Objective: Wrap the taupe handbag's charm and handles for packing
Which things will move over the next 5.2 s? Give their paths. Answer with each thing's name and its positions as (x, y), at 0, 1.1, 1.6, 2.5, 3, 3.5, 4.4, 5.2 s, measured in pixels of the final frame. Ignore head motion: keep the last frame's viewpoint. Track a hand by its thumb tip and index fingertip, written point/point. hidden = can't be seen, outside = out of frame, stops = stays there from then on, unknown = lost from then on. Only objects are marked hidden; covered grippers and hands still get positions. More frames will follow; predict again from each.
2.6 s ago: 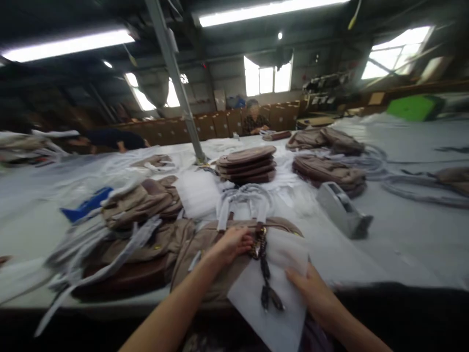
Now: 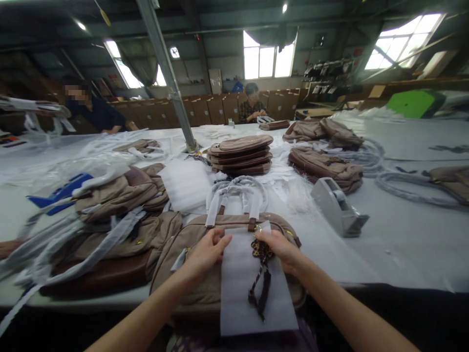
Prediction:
white foam wrapping sheet: (255, 282) (269, 280) (268, 285) (255, 285) (269, 290) (265, 290) (273, 285) (256, 289)
leopard-print charm with dark braided cord: (261, 274) (264, 263) (270, 269) (253, 259) (262, 274) (265, 263) (256, 277) (258, 294)
right hand: (255, 234)/(252, 237) (272, 223)/(271, 223) (261, 243)/(260, 231) (255, 273)/(258, 258) (279, 244)/(275, 243) (267, 259)/(266, 242) (275, 245)/(272, 243) (258, 264)/(251, 255)

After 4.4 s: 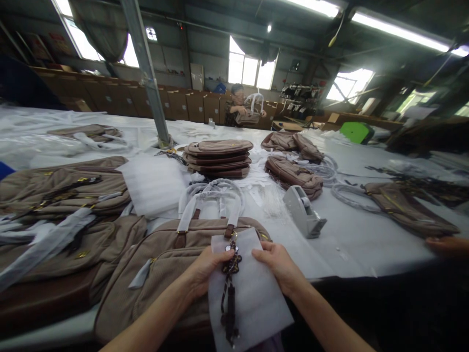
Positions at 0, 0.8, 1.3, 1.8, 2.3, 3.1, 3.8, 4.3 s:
white foam wrapping sheet: (248, 291) (230, 298) (234, 295) (231, 298) (217, 301) (215, 301) (216, 305) (219, 302)
leopard-print charm with dark braided cord: (231, 286) (233, 303) (232, 304) hidden hidden hidden hidden hidden
left hand: (238, 253)/(239, 249) (234, 253)/(233, 255) (233, 246)/(233, 248) (233, 247)/(232, 248) (228, 257)/(226, 252) (221, 261)/(221, 257) (208, 270)/(218, 245) (209, 269)/(218, 246)
right hand: (252, 251)/(248, 248) (234, 272)/(227, 263) (250, 292)/(249, 260) (248, 292)/(238, 262) (231, 243)/(231, 253) (222, 248)/(222, 255) (223, 240)/(221, 248) (222, 245)/(220, 255)

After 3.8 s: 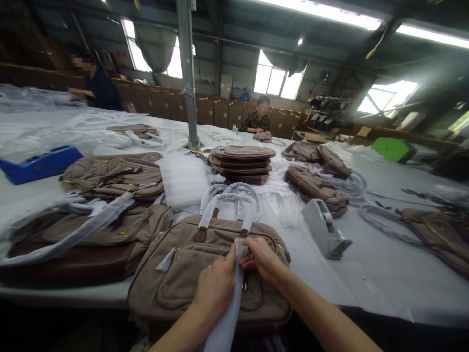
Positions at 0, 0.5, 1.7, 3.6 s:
white foam wrapping sheet: (230, 303) (233, 302) (228, 290) hidden
left hand: (226, 267)/(235, 245) (226, 267)/(235, 246) (247, 252)/(242, 261) unknown
right hand: (241, 242)/(239, 248) (240, 246)/(238, 256) (239, 238)/(240, 251) (353, 261)/(351, 270)

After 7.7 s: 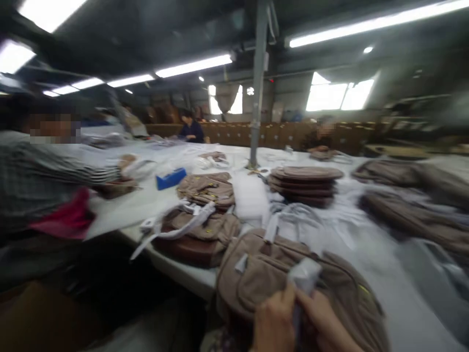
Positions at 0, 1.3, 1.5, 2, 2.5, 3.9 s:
white foam wrapping sheet: (302, 288) (287, 295) (285, 298) (286, 297) (290, 302) (298, 309)
left hand: (285, 305)/(284, 287) (286, 306)/(277, 301) (283, 306)/(276, 302) (278, 298)/(270, 290) (286, 309)/(284, 302) (305, 295)/(308, 319)

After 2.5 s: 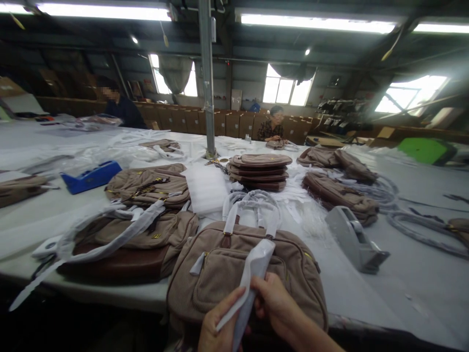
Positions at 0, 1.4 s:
left hand: (243, 299)/(242, 289) (259, 279)/(263, 299)
right hand: (249, 282)/(248, 284) (254, 269)/(255, 279)

